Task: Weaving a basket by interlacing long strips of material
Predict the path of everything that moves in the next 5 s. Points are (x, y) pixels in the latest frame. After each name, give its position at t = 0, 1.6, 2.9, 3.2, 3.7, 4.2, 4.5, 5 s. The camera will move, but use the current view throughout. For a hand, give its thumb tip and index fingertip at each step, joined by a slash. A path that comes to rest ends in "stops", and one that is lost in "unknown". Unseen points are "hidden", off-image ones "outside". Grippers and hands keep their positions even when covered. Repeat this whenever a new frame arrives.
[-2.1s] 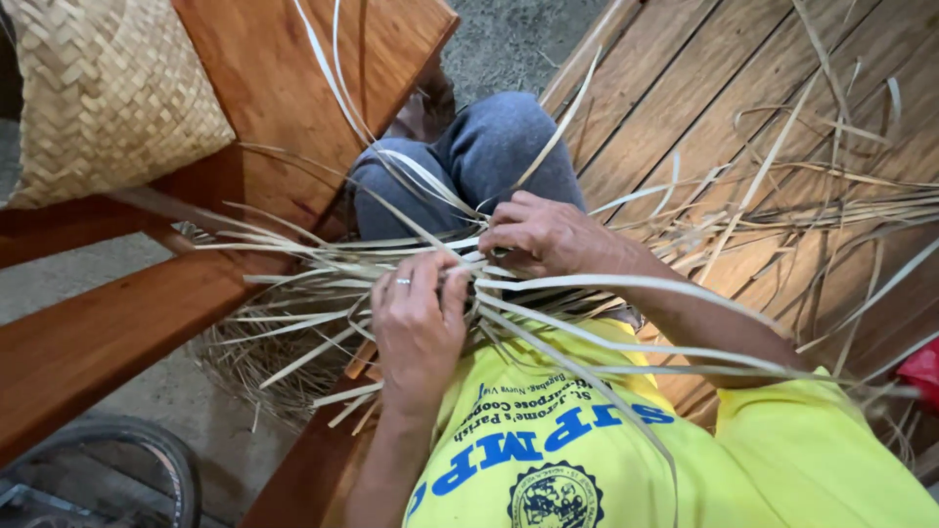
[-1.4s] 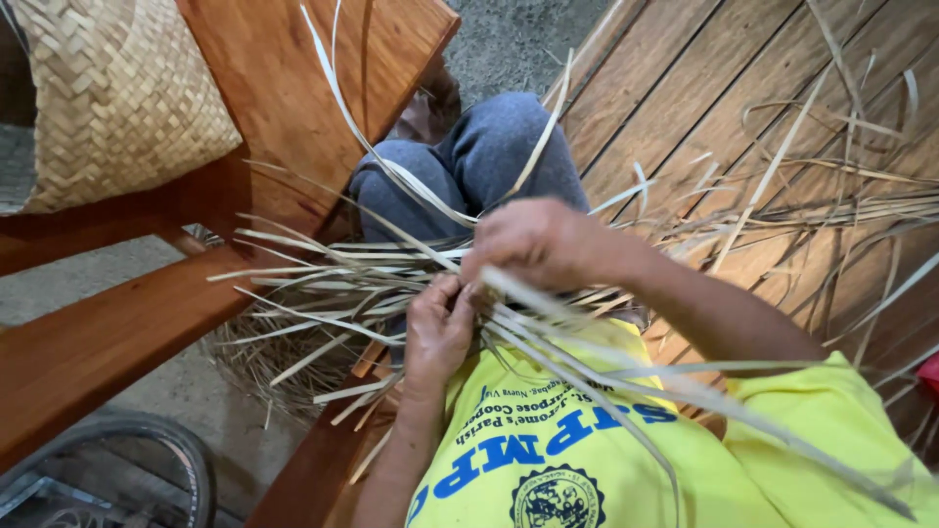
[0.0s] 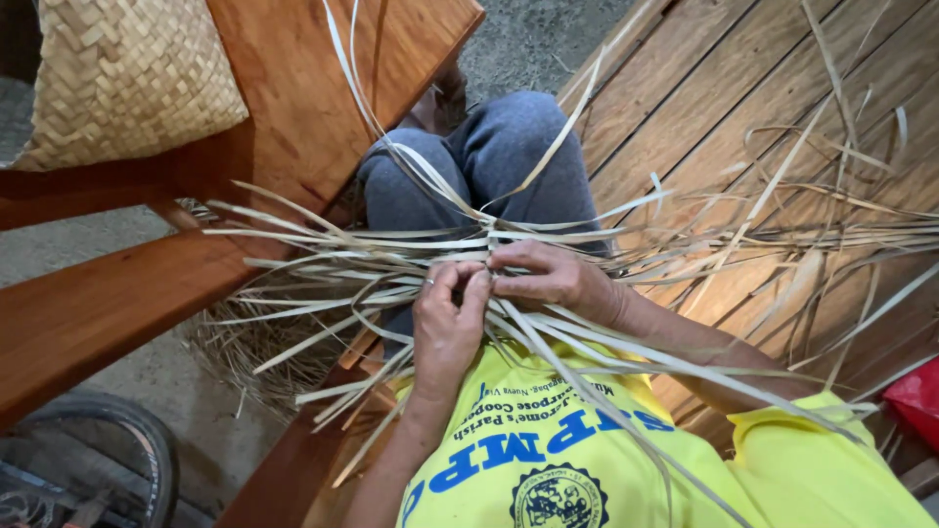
partly woven bundle of pale leaf strips: (489, 258) (485, 266) (481, 271) (476, 274) (479, 274) (481, 263) stops
left hand: (475, 271)/(483, 266) (485, 273)/(480, 263) (434, 406)/(436, 367) (462, 311)/(457, 294) (439, 289)/(462, 268) (473, 272)/(476, 273) (475, 271)/(478, 269) (466, 275)/(478, 267)
right hand: (508, 300)/(494, 293) (489, 260)/(494, 254) (483, 265)/(476, 267) (481, 267)/(467, 262) (484, 267)/(469, 263) (487, 262)/(472, 251) (496, 263)/(473, 250) (504, 293)/(483, 275)

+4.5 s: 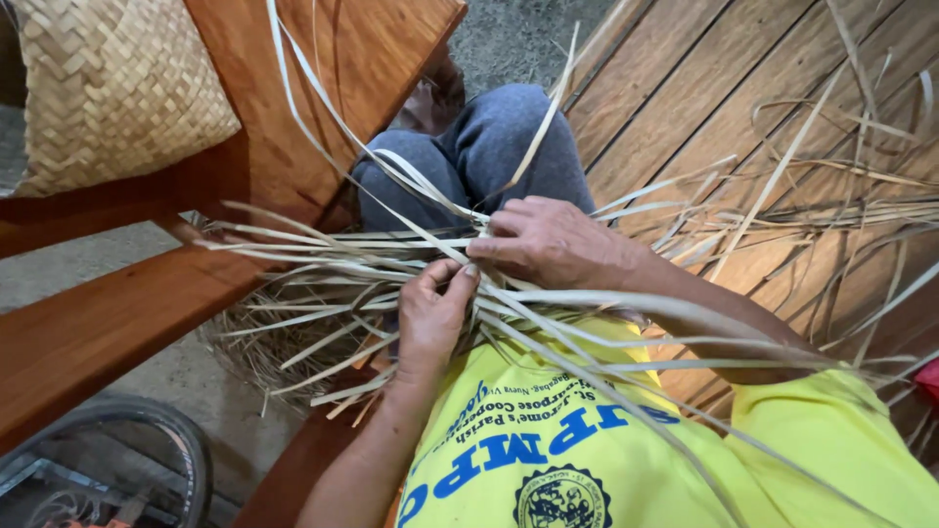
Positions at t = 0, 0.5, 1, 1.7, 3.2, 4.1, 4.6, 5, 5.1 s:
left hand: (472, 270)/(475, 268) (463, 275)/(474, 267) (474, 271)/(475, 262) (478, 276)/(479, 272) (474, 250)/(462, 253) (468, 283)/(446, 279) (471, 264)/(474, 267) (466, 268)/(477, 259) (466, 264)/(473, 253)
right hand: (488, 263)/(465, 251) (497, 293)/(477, 276) (504, 292)/(481, 282) (467, 266)/(473, 263) (487, 252)/(477, 254) (477, 259)/(482, 257) (489, 259)/(467, 247) (495, 268)/(478, 263) (500, 270)/(480, 262)

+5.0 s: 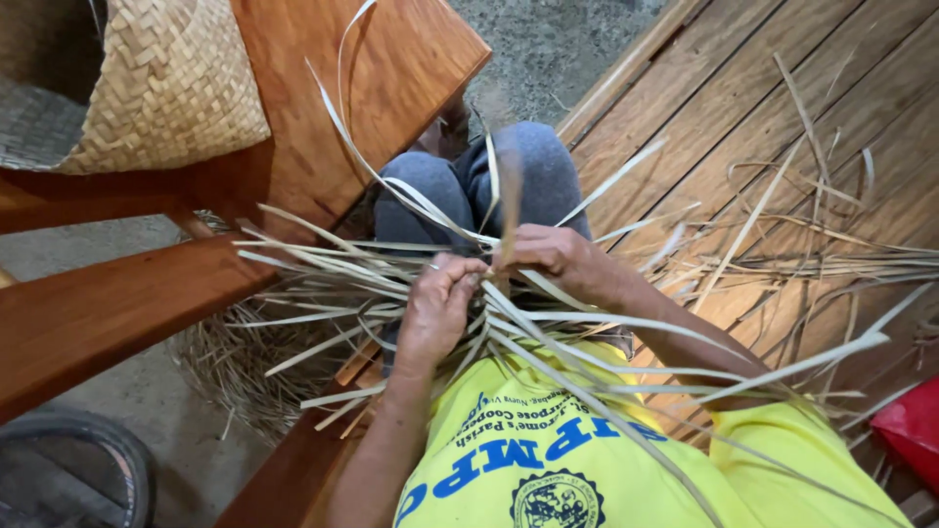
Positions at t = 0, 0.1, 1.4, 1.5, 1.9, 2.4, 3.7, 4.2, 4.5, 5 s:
partly woven bundle of pale leaf strips: (487, 268) (488, 268) (496, 274) (504, 270) (518, 257) (498, 230) (495, 214) (498, 216) (496, 216) (485, 214)
left hand: (476, 278)/(487, 271) (477, 274)/(484, 264) (495, 281)/(495, 283) (495, 279)/(494, 285) (537, 265)/(524, 276) (489, 268)/(491, 263) (499, 230)/(498, 243) (504, 221)/(498, 234) (503, 253)/(504, 241) (494, 248)/(493, 253)
right hand: (507, 276)/(491, 272) (512, 279)/(493, 271) (496, 278)/(524, 262) (494, 338)/(541, 302) (508, 357)/(540, 323) (495, 292)/(512, 294) (512, 239)/(504, 225) (519, 243)/(495, 235) (508, 242)/(494, 230) (481, 250)/(479, 224)

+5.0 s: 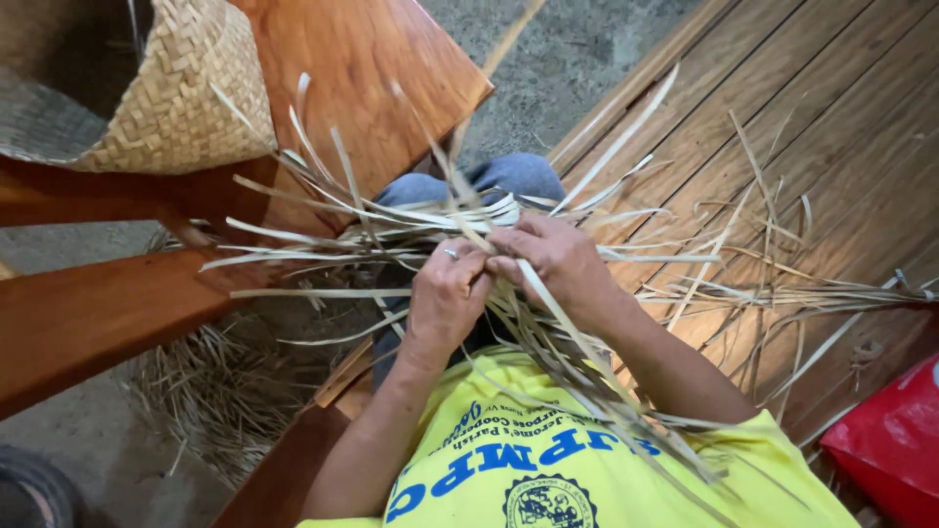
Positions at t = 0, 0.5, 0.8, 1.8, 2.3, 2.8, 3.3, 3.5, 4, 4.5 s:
partly woven bundle of pale leaf strips: (493, 229) (500, 234) (497, 236) (509, 241) (511, 243) (497, 252) (495, 250) (497, 247) (495, 252) (488, 246)
left hand: (499, 262)/(497, 266) (497, 252)/(498, 243) (502, 267)/(505, 258) (498, 263)/(503, 259) (503, 265)/(508, 269) (475, 282)/(480, 282) (475, 279)/(474, 274) (477, 273)/(473, 264) (484, 284)/(491, 270) (486, 277)/(489, 271)
right hand: (491, 261)/(488, 238) (513, 254)/(506, 249) (507, 254)/(500, 250) (531, 277)/(522, 257) (526, 276)/(514, 268) (507, 261)/(511, 257) (493, 282)/(489, 271) (493, 282)/(490, 274) (500, 283)/(485, 273) (491, 263)/(498, 262)

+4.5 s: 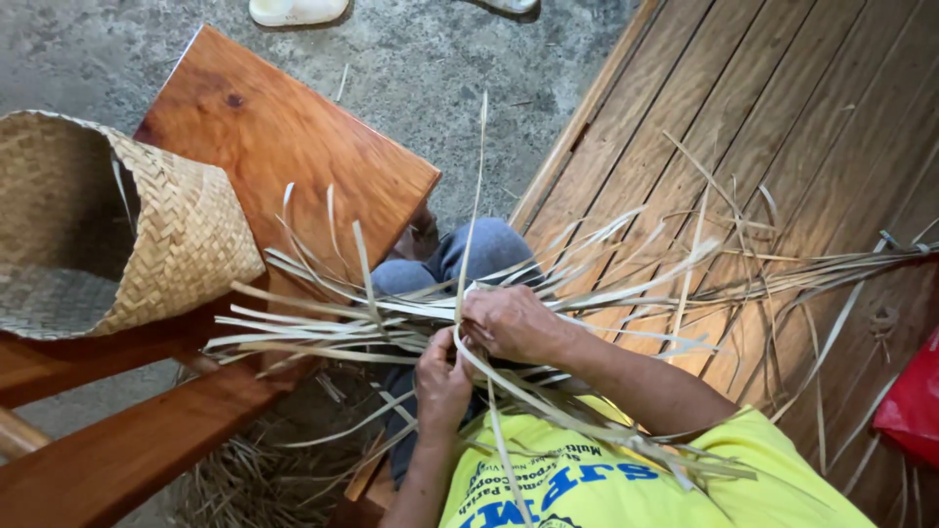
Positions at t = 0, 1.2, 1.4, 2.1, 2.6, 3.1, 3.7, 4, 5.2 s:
partly woven bundle of pale leaf strips: (461, 314) (479, 321) (481, 322) (476, 321) (479, 329) (475, 325) (471, 331) stops
left hand: (466, 342)/(468, 336) (469, 343)/(474, 344) (469, 347)/(473, 348) (458, 344)/(458, 345) (477, 354)/(477, 352) stops
right hand: (465, 329)/(472, 327) (488, 370)/(488, 365) (490, 377)/(485, 370) (506, 399)/(496, 391) (646, 380)/(626, 362) (480, 341)/(475, 334) (482, 349)/(474, 354) (485, 352)/(467, 361) (480, 355)/(486, 346)

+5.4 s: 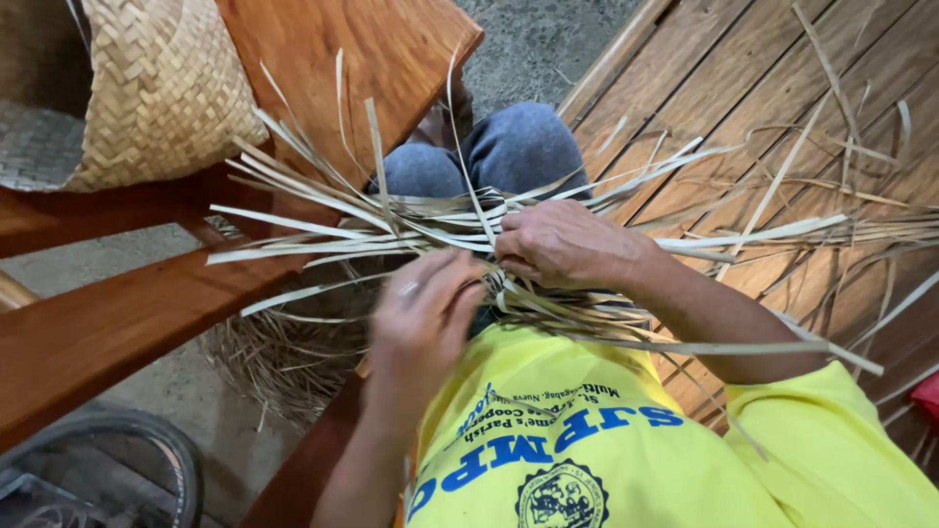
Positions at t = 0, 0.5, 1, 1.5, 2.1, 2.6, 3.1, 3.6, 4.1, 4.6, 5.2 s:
partly woven bundle of pale leaf strips: (494, 246) (497, 245) (495, 246) (487, 245) (482, 245) (476, 247) (475, 244) (474, 242) (499, 241) (495, 246) (507, 244)
left hand: (485, 294)/(479, 277) (495, 284)/(490, 269) (494, 282)/(501, 277) (500, 281)/(496, 280) (485, 274)/(485, 272) (492, 278)/(498, 275) (487, 273)/(486, 263) (491, 272)/(488, 265) (504, 276)/(509, 268) (495, 271)/(502, 272) (503, 278)/(505, 281)
right hand: (502, 271)/(516, 260) (504, 275)/(504, 271) (508, 278)/(495, 264) (493, 255)/(483, 251) (503, 297)/(503, 263) (484, 274)/(487, 269) (497, 264)/(490, 259) (487, 267)/(486, 263) (524, 295)/(513, 289) (500, 265)/(494, 264) (520, 271)/(536, 268)

